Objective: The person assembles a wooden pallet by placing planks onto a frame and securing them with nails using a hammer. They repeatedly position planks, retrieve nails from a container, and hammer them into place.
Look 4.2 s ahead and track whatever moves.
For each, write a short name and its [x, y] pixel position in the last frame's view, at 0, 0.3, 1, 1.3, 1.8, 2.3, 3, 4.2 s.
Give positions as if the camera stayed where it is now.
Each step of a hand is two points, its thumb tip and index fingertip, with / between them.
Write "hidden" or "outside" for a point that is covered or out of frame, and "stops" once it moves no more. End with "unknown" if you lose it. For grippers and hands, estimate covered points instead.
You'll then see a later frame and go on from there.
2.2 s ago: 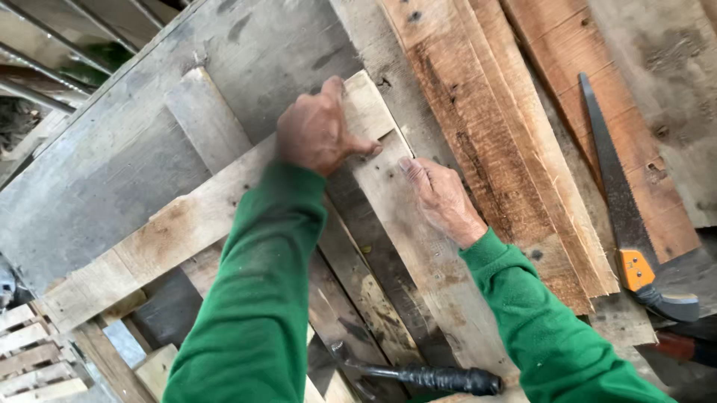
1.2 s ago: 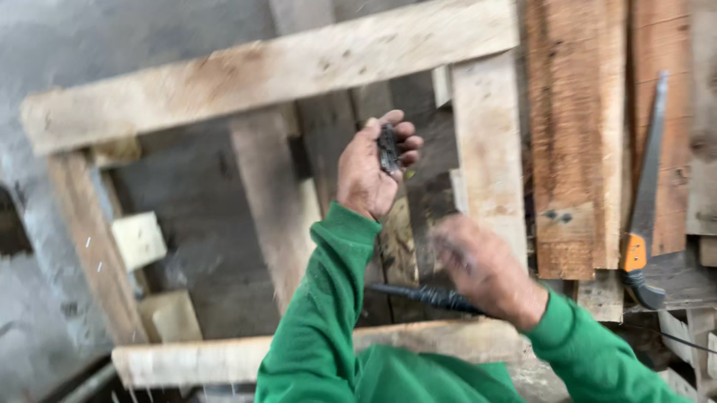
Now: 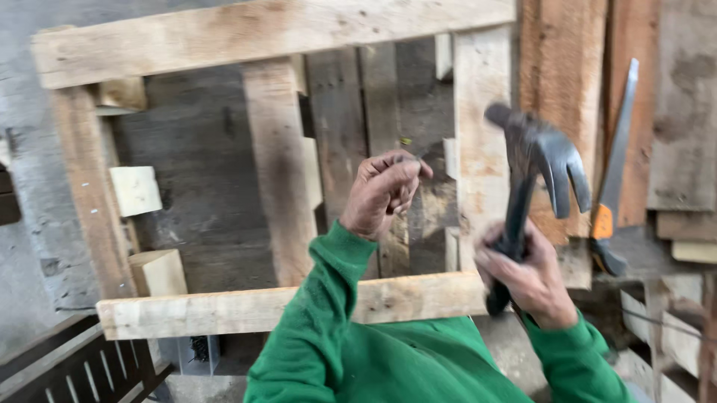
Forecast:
claw hammer with black handle: [522, 190] [563, 160] [606, 121] [597, 116] [615, 97] [574, 122] [496, 149] [548, 12]
handful of nails: hidden hidden [451, 176] [450, 158] [483, 164] outside outside outside
left hand: [414, 169]/[425, 176] [491, 230]/[485, 233] [446, 157]/[457, 178] [447, 135]/[473, 126] [490, 132]/[500, 124] outside outside outside
right hand: [480, 254]/[489, 237] [501, 221]/[518, 202] [522, 177]/[545, 161] [510, 176]/[531, 161] [533, 145]/[556, 135] [533, 147]/[537, 148] [491, 194]/[501, 163] [531, 73]/[535, 85]

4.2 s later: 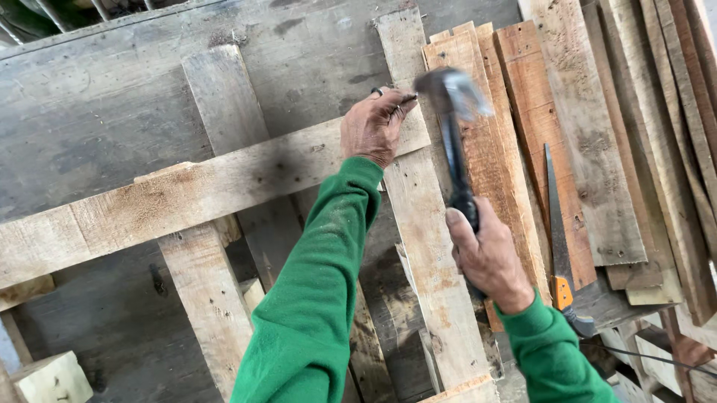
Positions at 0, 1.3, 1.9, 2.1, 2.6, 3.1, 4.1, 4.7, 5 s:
claw hammer with black handle: [455, 162] hidden [539, 187] [492, 151] [500, 226] [179, 272] outside outside outside
handful of nails: [397, 110] [342, 109] hidden hidden hidden outside outside outside outside
left hand: [414, 104]/[411, 98] [342, 86]/[337, 82] [336, 87]/[337, 83] [334, 88]/[335, 86] [325, 199]/[338, 206] outside outside outside outside
right hand: [455, 218]/[460, 220] [589, 244]/[559, 236] [484, 212]/[484, 224] [480, 204]/[479, 210] [500, 280]/[504, 281] [214, 345]/[220, 324] outside/[17, 335] outside outside

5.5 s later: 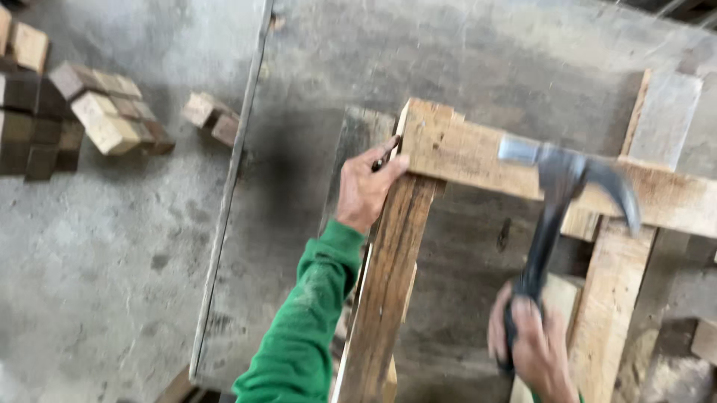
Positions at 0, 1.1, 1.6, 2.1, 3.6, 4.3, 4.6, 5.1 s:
claw hammer with black handle: [546, 235] [470, 258] [466, 257] [484, 284] [486, 279] [504, 264] [560, 253] [451, 108]
handful of nails: [381, 161] hidden hidden hidden [391, 145] [397, 159] [401, 157] [396, 155]
brown plank with wooden blocks: [381, 293] [387, 278] stops
left hand: [406, 162]/[398, 140] [425, 112]/[426, 110] [426, 114]/[422, 116] [428, 110]/[426, 114] [406, 145]/[396, 138] [413, 149]/[404, 138] [405, 142]/[392, 132] [407, 141]/[393, 134]
right hand: [521, 301]/[502, 308] [495, 289]/[480, 316] [486, 265]/[460, 284] [483, 326]/[466, 341] [476, 329]/[481, 333] [488, 324]/[486, 332] [546, 328]/[557, 308] [474, 138]/[500, 137]

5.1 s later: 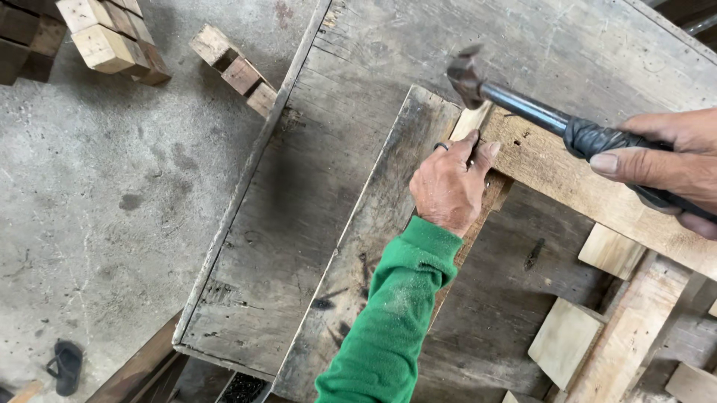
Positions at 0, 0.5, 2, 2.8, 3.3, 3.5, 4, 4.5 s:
claw hammer with black handle: [555, 121] [574, 130] [528, 228] [541, 233] [528, 186] [569, 201] [533, 194] [554, 197]
handful of nails: [472, 157] [466, 157] [466, 106] hidden hidden hidden hidden hidden
left hand: [495, 146]/[470, 132] [491, 153]/[468, 140] [473, 143]/[480, 106] [441, 95]/[429, 105] [443, 92]/[438, 104] [448, 91]/[440, 99] [446, 100]/[439, 102] [442, 102]/[432, 109]
right hand: [580, 161]/[599, 164] [615, 177]/[616, 178] [525, 280]/[505, 273] [519, 286]/[520, 286] [532, 248]/[524, 253] [531, 245]/[523, 245] [534, 244]/[518, 250] [549, 238]/[530, 247]

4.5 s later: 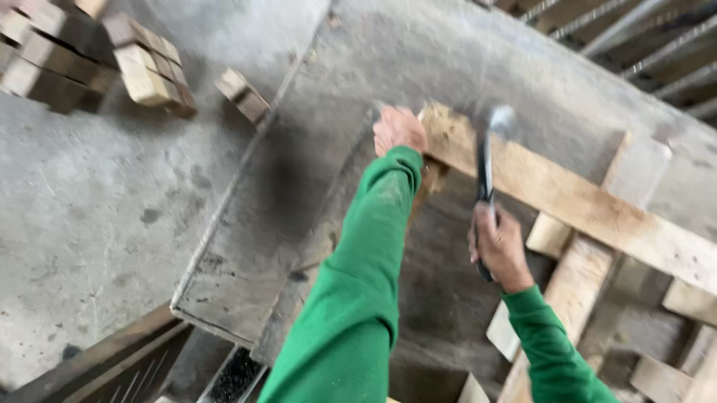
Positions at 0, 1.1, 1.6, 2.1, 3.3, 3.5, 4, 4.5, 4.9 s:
claw hammer with black handle: [485, 179] [489, 171] [502, 282] [608, 306] outside outside outside outside outside
left hand: [404, 120]/[400, 127] [396, 116]/[392, 121] [368, 89]/[374, 91] [405, 227]/[407, 238] [571, 297]/[556, 287] [565, 300]/[552, 289] [571, 295]/[556, 295] [568, 295]/[551, 292] [562, 304]/[560, 300]
right hand: [483, 211]/[475, 225] [474, 220]/[468, 225] [506, 339]/[519, 334] [619, 349]/[640, 353] outside outside outside outside outside

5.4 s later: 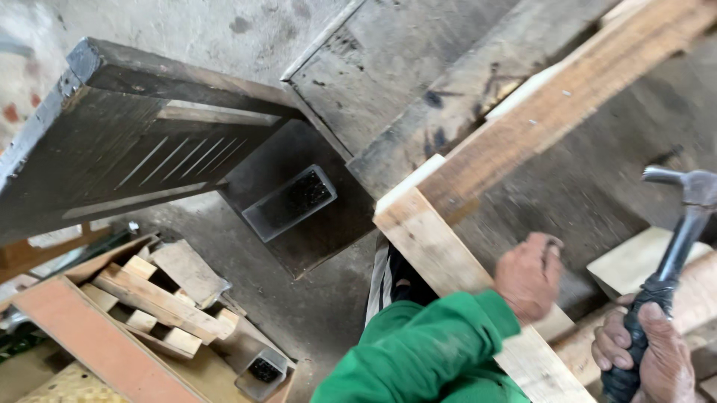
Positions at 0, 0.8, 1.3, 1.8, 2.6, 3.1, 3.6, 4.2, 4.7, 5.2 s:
claw hammer with black handle: [672, 260] [633, 212] [703, 203] [697, 165] [674, 353] outside outside [677, 396] [693, 381] [703, 327]
left hand: [555, 247]/[555, 241] [553, 261]/[551, 261] [511, 247]/[500, 245] [497, 268]/[493, 259] outside outside outside outside outside outside
right hand: [660, 311]/[631, 313] [645, 233]/[606, 239] [701, 211]/[665, 215] [699, 181]/[671, 180] [631, 380]/[619, 380] outside outside outside [656, 402]/[652, 398] [675, 348]/[654, 338]

